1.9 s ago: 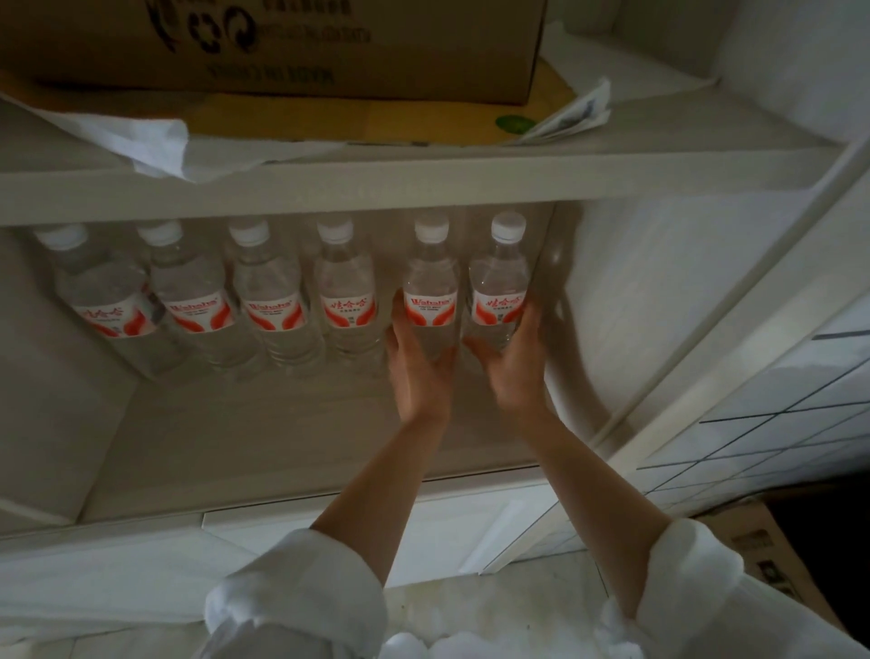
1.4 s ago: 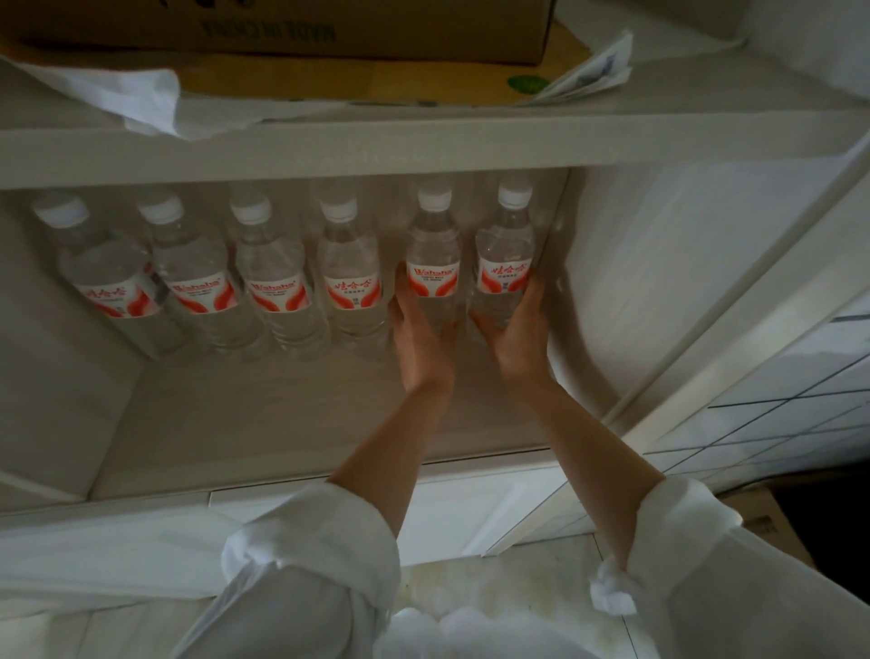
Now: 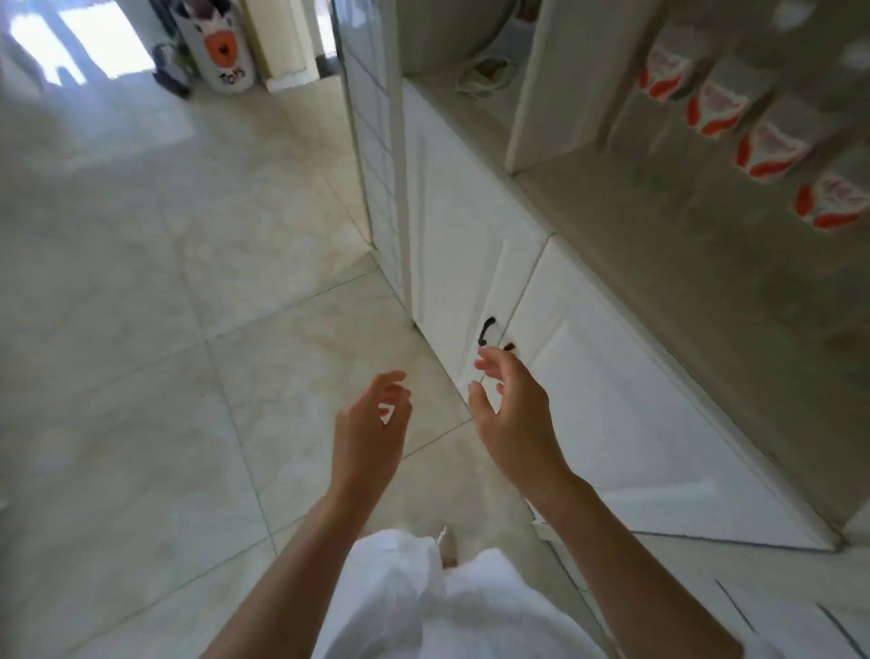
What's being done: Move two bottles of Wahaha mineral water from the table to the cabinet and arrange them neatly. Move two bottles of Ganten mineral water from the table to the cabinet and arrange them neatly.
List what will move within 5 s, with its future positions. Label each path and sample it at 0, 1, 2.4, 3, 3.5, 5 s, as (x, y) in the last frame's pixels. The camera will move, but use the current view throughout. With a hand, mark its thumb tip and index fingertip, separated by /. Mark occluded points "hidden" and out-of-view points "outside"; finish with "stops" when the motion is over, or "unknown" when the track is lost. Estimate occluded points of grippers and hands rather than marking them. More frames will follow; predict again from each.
left hand: (401, 398)/(406, 377) outside outside unknown
right hand: (472, 380)/(475, 350) outside outside unknown

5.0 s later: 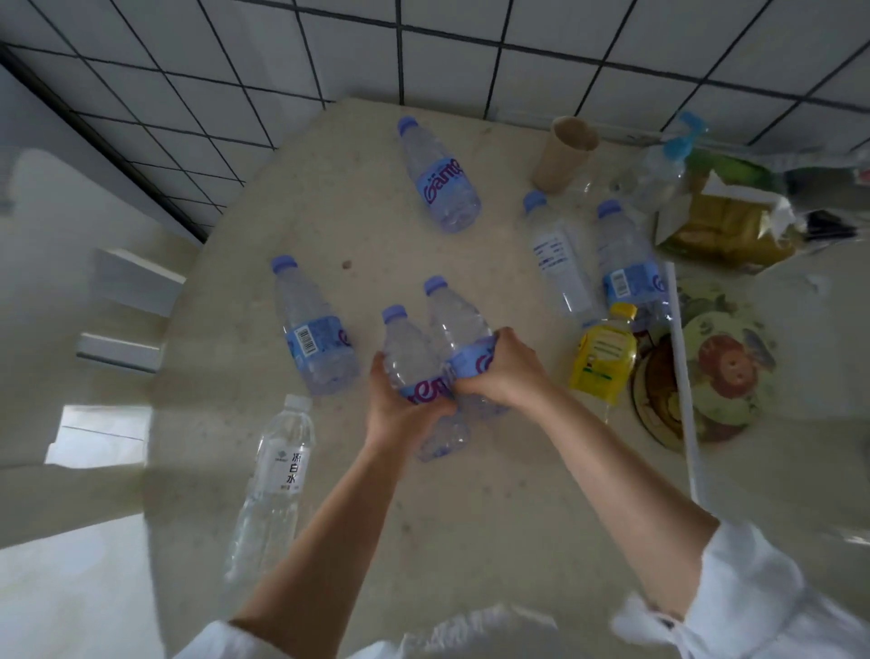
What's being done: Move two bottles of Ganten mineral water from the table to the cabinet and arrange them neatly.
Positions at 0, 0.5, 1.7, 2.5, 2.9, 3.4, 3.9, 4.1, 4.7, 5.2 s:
Ganten water bottle with blue label: (423, 385) (441, 485) outside outside hidden hidden hidden hidden hidden hidden
Ganten water bottle with blue label: (466, 348) (538, 524) outside hidden hidden hidden hidden hidden hidden hidden
left hand: (457, 406)/(408, 354) (471, 541)/(436, 484) outside outside unknown
right hand: (447, 381)/(488, 349) (504, 573)/(551, 524) outside unknown

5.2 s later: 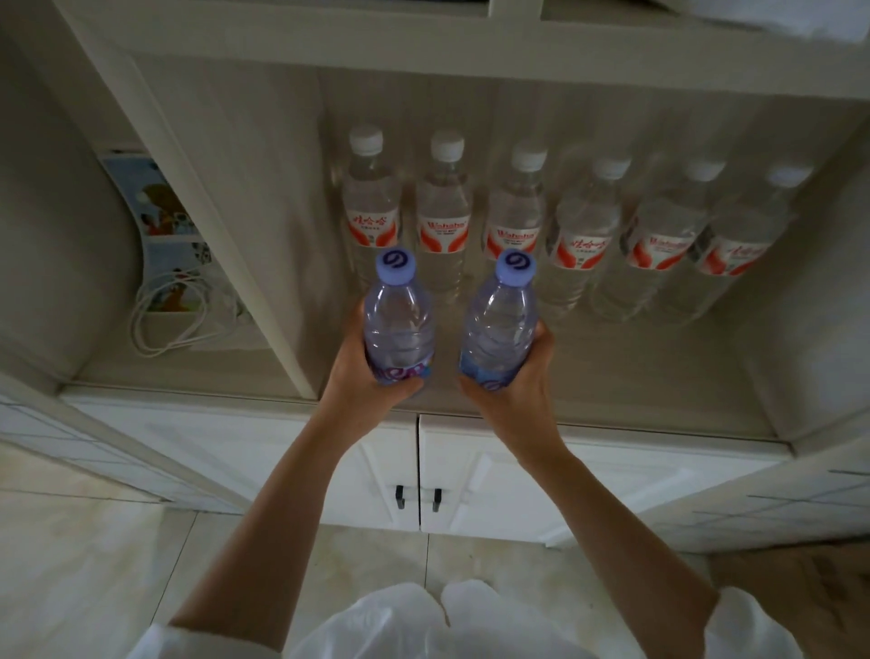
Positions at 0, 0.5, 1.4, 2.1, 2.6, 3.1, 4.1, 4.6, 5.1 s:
Ganten water bottle with blue label: (398, 330) (396, 325) (366, 282) (375, 280) (375, 280) hidden hidden hidden hidden
Ganten water bottle with blue label: (499, 330) (492, 327) (441, 282) (447, 281) (447, 281) hidden hidden hidden hidden
left hand: (426, 382)/(388, 305) (427, 369)/(365, 315) (391, 326)/(333, 279) (387, 437)/(363, 407) outside unknown
right hand: (460, 380)/(512, 322) (464, 383)/(507, 315) (412, 329)/(465, 276) (439, 413)/(460, 360) outside/(394, 606) outside unknown

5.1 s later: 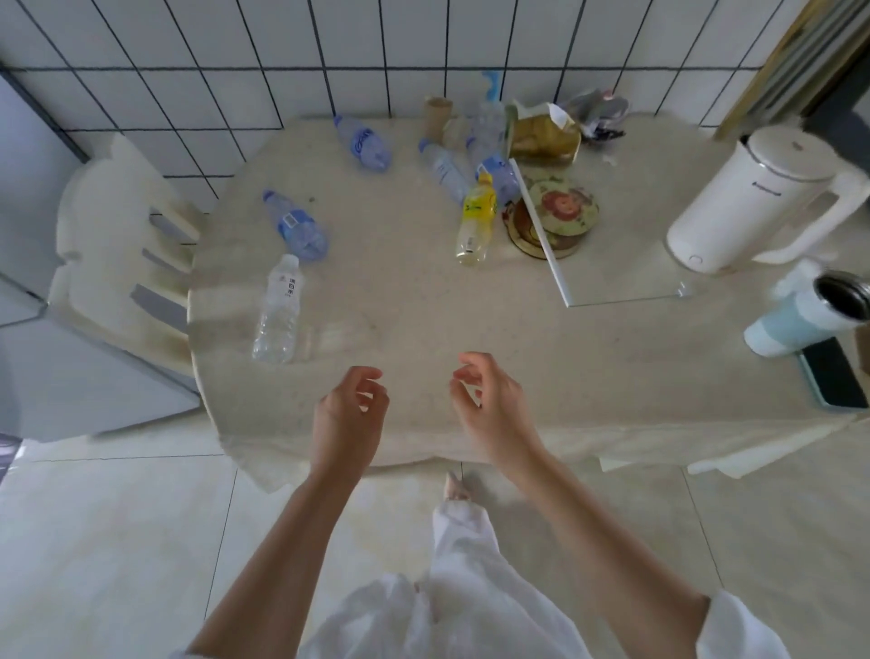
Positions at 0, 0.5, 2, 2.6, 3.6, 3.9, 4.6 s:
Ganten water bottle with blue label: (296, 228) (296, 228) (294, 209) (296, 216) (379, 267) (437, 288) (534, 406)
Ganten water bottle with blue label: (363, 144) (363, 144) (358, 141) (358, 162) (462, 250) (516, 297) (616, 498)
left hand: (378, 388)/(382, 378) (377, 259)/(381, 253) (320, 221)/(281, 191) (318, 221)/(277, 211) (408, 282)/(359, 240) (462, 312)/(426, 257) (540, 448)/(555, 371)
right hand: (453, 381)/(460, 358) (436, 237)/(437, 224) (352, 157)/(366, 126) (349, 173)/(368, 156) (440, 267)/(469, 248) (491, 314)/(525, 295) (569, 487)/(636, 498)

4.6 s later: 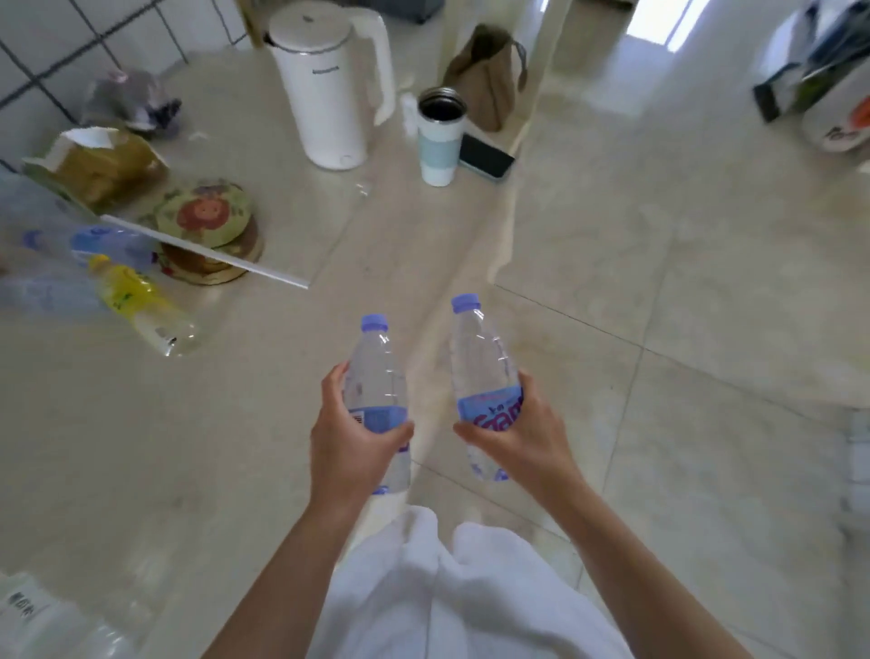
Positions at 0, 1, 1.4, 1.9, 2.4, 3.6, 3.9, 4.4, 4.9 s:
Ganten water bottle with blue label: (377, 406) outside outside outside outside hidden hidden hidden hidden
Ganten water bottle with blue label: (485, 391) outside outside outside hidden hidden hidden hidden hidden
left hand: (414, 427)/(359, 364) outside outside outside outside unknown
right hand: (457, 427)/(494, 378) outside outside outside outside unknown

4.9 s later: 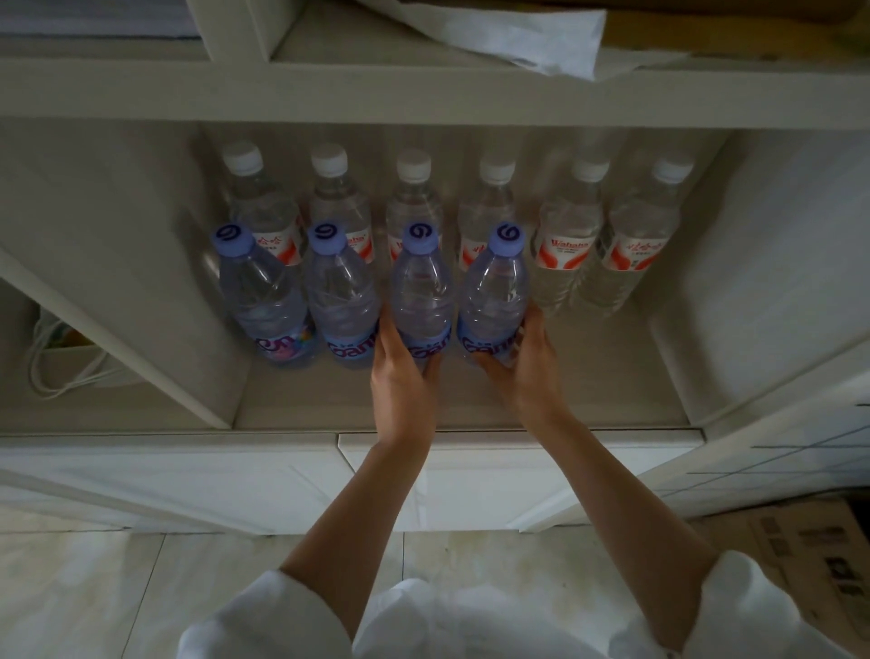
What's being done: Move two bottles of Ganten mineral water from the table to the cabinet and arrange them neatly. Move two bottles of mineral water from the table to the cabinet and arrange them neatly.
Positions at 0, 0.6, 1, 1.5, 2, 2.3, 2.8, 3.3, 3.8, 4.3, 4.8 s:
left hand: (443, 348)/(386, 298) (415, 395)/(403, 369) (347, 601)/(339, 571) outside unknown
right hand: (465, 352)/(510, 298) (491, 390)/(511, 350) (432, 550)/(417, 511) outside unknown

